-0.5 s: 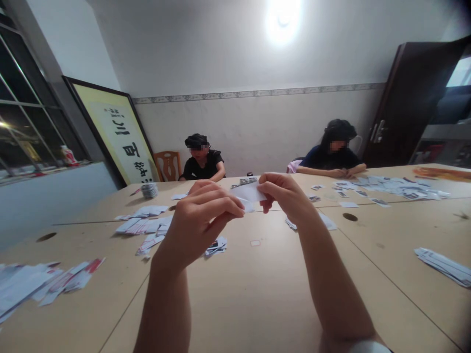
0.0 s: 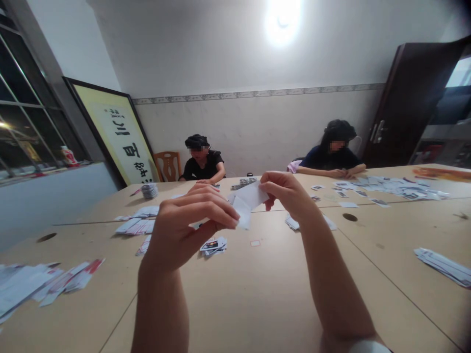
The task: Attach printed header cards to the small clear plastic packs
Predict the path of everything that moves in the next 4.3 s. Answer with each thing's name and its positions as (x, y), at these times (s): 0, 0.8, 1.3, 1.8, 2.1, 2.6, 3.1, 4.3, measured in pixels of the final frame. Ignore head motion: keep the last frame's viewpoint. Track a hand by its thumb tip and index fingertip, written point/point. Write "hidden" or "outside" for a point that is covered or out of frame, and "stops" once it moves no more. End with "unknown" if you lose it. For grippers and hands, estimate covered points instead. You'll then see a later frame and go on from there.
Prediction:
small printed header label: (242, 211) (217, 210) (214, 211) (216, 211) (216, 210) (216, 210) (217, 211) (213, 205)
left hand: (236, 222)/(237, 230) (201, 213)/(196, 216) (195, 211)/(193, 217) (198, 213)/(196, 216) (201, 215)/(197, 214) (201, 217)/(198, 216) (203, 214)/(199, 216) (197, 213)/(194, 212)
right hand: (260, 187)/(265, 195) (260, 188)/(267, 197) (261, 188)/(267, 197) (263, 187)/(270, 197) (263, 187)/(271, 197) (265, 187)/(271, 195) (266, 186)/(272, 195) (269, 182)/(273, 191)

